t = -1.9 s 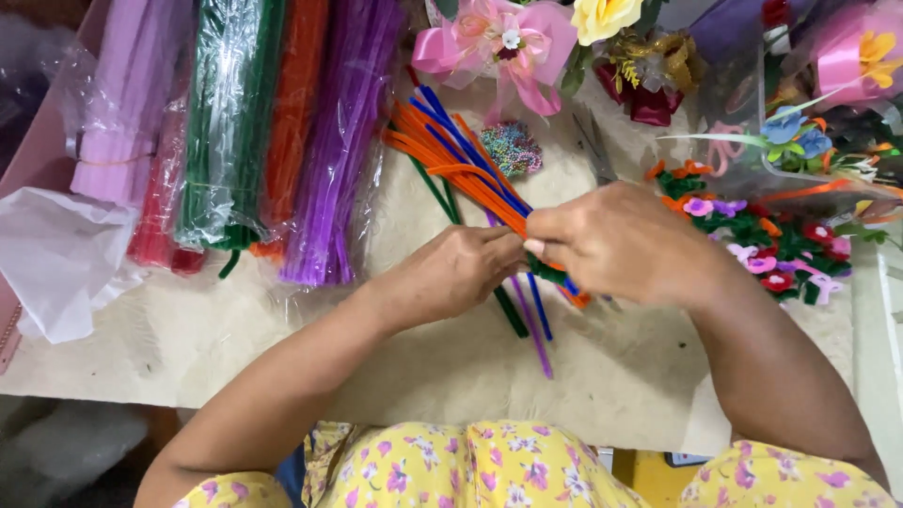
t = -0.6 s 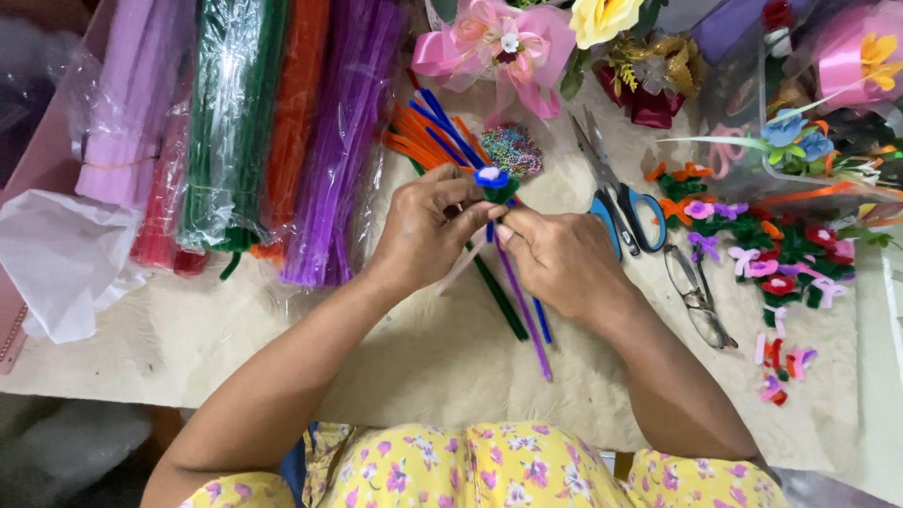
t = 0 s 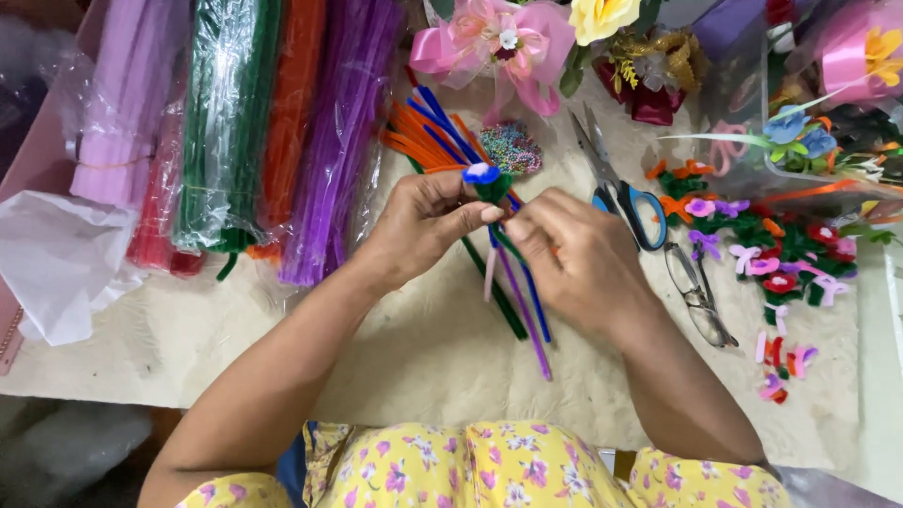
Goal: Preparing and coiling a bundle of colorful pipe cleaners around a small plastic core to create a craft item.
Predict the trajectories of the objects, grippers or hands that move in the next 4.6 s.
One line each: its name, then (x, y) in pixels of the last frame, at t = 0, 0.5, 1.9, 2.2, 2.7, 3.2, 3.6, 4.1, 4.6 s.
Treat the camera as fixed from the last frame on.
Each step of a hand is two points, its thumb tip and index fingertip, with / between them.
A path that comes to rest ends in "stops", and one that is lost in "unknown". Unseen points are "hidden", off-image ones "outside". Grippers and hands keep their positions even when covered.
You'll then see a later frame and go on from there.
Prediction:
blue pipe cleaner flower with green leaf: (491, 192) (512, 222) (486, 184) (484, 184) (489, 183) (489, 183) (496, 183) (484, 189) (498, 199)
left hand: (506, 210)/(506, 207) (511, 234)/(505, 219) (500, 200)/(490, 191) (505, 206)/(498, 194) (503, 202)/(505, 205) (486, 198)/(480, 193) (495, 202)/(496, 192) (502, 210)/(495, 197) (500, 224)/(485, 212)
right hand: (509, 223)/(515, 238) (534, 210)/(520, 216) (510, 205)/(483, 216) (532, 184)/(479, 211) (490, 214)/(477, 218) (500, 225)/(502, 232) (501, 219)/(494, 235) (502, 220)/(498, 237) (503, 211)/(516, 200)

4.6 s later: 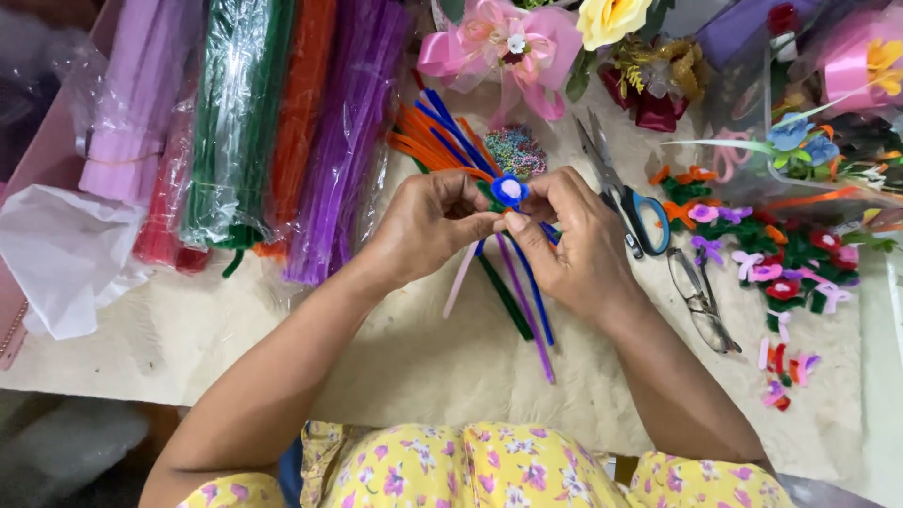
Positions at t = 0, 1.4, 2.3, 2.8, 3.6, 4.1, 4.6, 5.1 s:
blue pipe cleaner flower with green leaf: (504, 202) (518, 205) (518, 209) (496, 183) (495, 184) (487, 188) (486, 191) (497, 193)
left hand: (505, 227)/(490, 215) (512, 217)/(503, 203) (515, 228)/(500, 215) (507, 205)/(494, 187) (506, 200)/(503, 197) (510, 200)/(514, 197) (500, 204)/(497, 196) (502, 209)/(513, 191)
right hand: (509, 213)/(522, 203) (529, 221)/(536, 156) (528, 215)/(521, 203) (519, 209)/(508, 208) (518, 212)/(507, 226) (511, 213)/(502, 230) stops

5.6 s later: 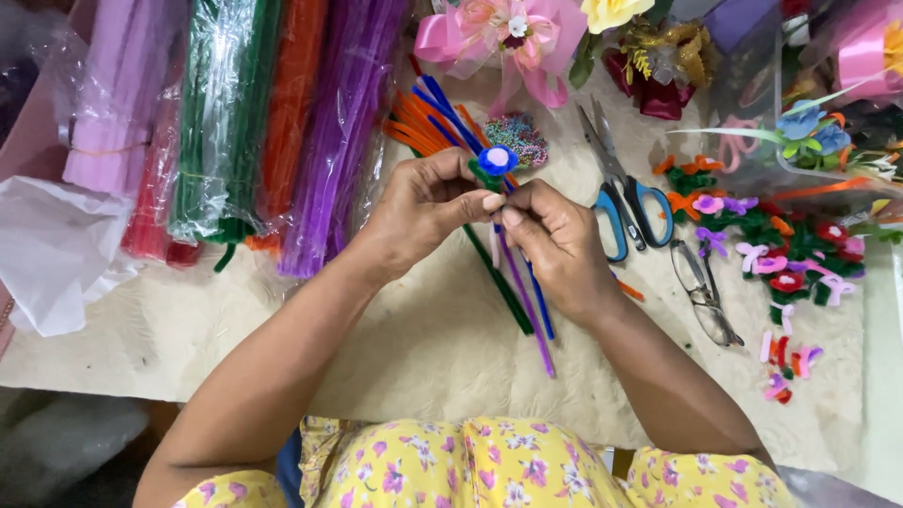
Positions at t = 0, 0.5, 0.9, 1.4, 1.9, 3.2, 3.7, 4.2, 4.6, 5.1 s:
blue pipe cleaner flower with green leaf: (494, 181) (492, 181) (492, 179) (485, 169) (484, 169) (483, 179) (480, 180) (473, 172) (481, 179) (488, 178)
left hand: (505, 202)/(499, 187) (507, 193)/(510, 191) (505, 195)/(499, 188) (490, 182)/(498, 181) (498, 189)/(492, 187) (503, 194)/(502, 183) (502, 202)/(493, 197) (498, 193)/(486, 189) (506, 204)/(489, 207) (507, 196)/(514, 203)
right hand: (510, 208)/(500, 220) (507, 205)/(498, 209) (507, 210)/(500, 223) (512, 203)/(507, 215) (504, 208)/(499, 226) (508, 200)/(497, 213) (509, 209)/(494, 220) (503, 205)/(478, 205) (492, 224)/(471, 233) (488, 213)/(457, 209)

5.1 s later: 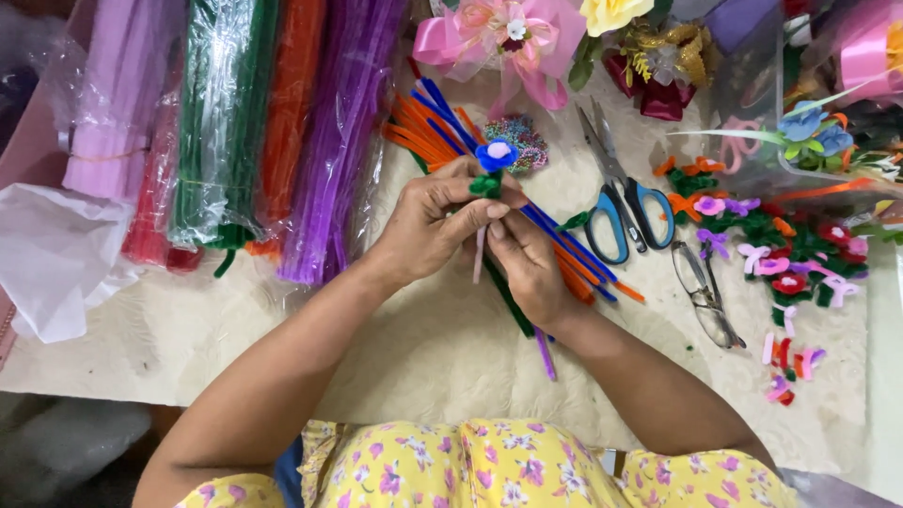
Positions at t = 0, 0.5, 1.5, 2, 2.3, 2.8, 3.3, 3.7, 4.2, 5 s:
blue pipe cleaner flower with green leaf: (490, 182) (503, 182) (524, 208) (520, 235) (527, 232) (542, 208) (529, 220) (521, 221) (527, 213) (518, 194)
left hand: (509, 201)/(516, 207) (510, 205)/(526, 198) (438, 167)/(444, 164) (478, 471)/(511, 492) (475, 459)/(519, 493) (521, 184)/(546, 161) (525, 216)/(528, 210) (503, 214)/(516, 213) (525, 204)/(529, 200) (516, 197)/(518, 187)
right hand: (490, 216)/(459, 213) (490, 225)/(490, 250) (520, 224)/(495, 222) (507, 235)/(502, 236) (508, 232)/(497, 231) (540, 203)/(533, 208) (539, 200)/(534, 213) (542, 195)/(527, 202) (543, 199)/(533, 210) (531, 200)/(524, 199)

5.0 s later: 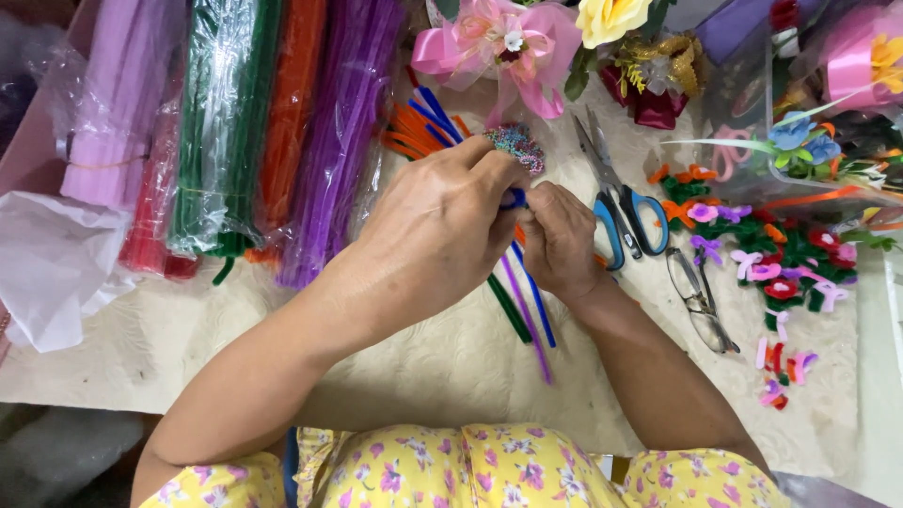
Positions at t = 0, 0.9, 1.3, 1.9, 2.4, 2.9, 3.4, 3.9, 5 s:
blue pipe cleaner flower with green leaf: (514, 202) (520, 207) (592, 144) (508, 126) (477, 145) (435, 147) (449, 163) stops
bunch of orange pipe cleaners: (413, 134) (413, 134) (413, 134) (413, 134) (413, 134) (413, 134) (489, 194) (494, 181) (491, 220)
left hand: (512, 206)/(514, 196) (501, 191)/(528, 196) (515, 168)/(506, 114) (502, 151)/(493, 160) (486, 169)/(483, 186) (434, 169)/(442, 180) (451, 187)/(449, 195) (448, 191)/(443, 198) (462, 191)/(464, 195)
right hand: (527, 208)/(519, 207) (533, 204)/(515, 192) (576, 180)/(554, 178) (540, 171)/(535, 171) (517, 196)/(519, 198) (517, 208)/(519, 196) (520, 221)/(523, 211) (536, 204)/(537, 200) (514, 229)/(504, 222)

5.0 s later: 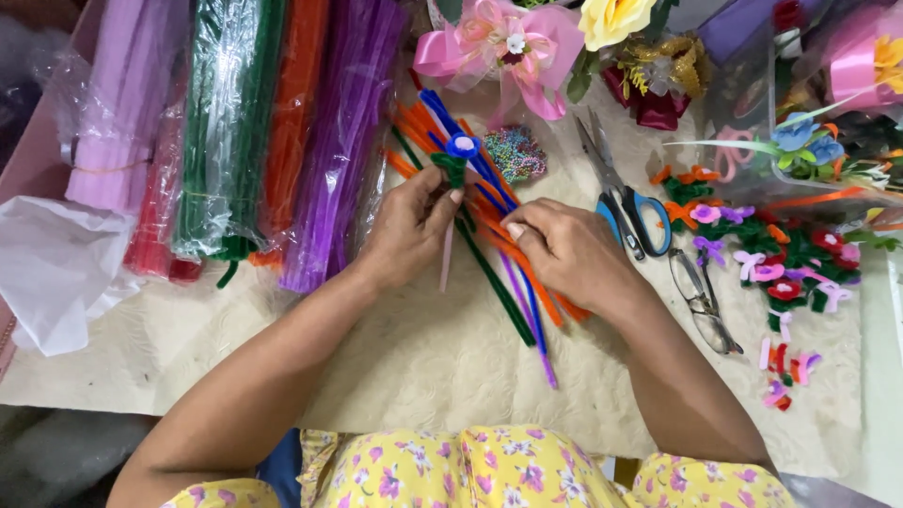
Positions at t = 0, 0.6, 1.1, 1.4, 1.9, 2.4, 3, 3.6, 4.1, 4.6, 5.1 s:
bunch of orange pipe cleaners: (494, 223) (499, 243) (496, 247) (496, 247) (496, 247) (496, 247) (496, 247) (496, 247) (496, 247) (514, 252) (496, 276)
blue pipe cleaner: (477, 161) (477, 161) (490, 170) (483, 129) (483, 126) (435, 171) (442, 184) (453, 194) (471, 198) (593, 148) (653, 143)
blue pipe cleaner: hidden hidden (487, 168) (476, 124) (478, 121) (429, 163) (450, 182) (550, 127) (488, 158) stops
left hand: (463, 193)/(465, 197) (468, 205)/(469, 206) (463, 204)/(459, 208) (455, 193)/(452, 193) (449, 180)/(436, 161) (466, 198)/(474, 204) (494, 207)/(482, 222) (470, 206)/(478, 230) (492, 211)/(498, 208) (529, 289)/(542, 253) (493, 304)/(499, 266)
right hand: (516, 230)/(506, 223) (514, 222)/(516, 205) (526, 213)/(530, 206) (548, 194)/(543, 186) (559, 182)/(540, 194) (503, 228)/(498, 236) (521, 213)/(510, 222) (587, 158)/(585, 162) (498, 226)/(479, 238) (597, 178)/(571, 187) (643, 165)/(616, 170)

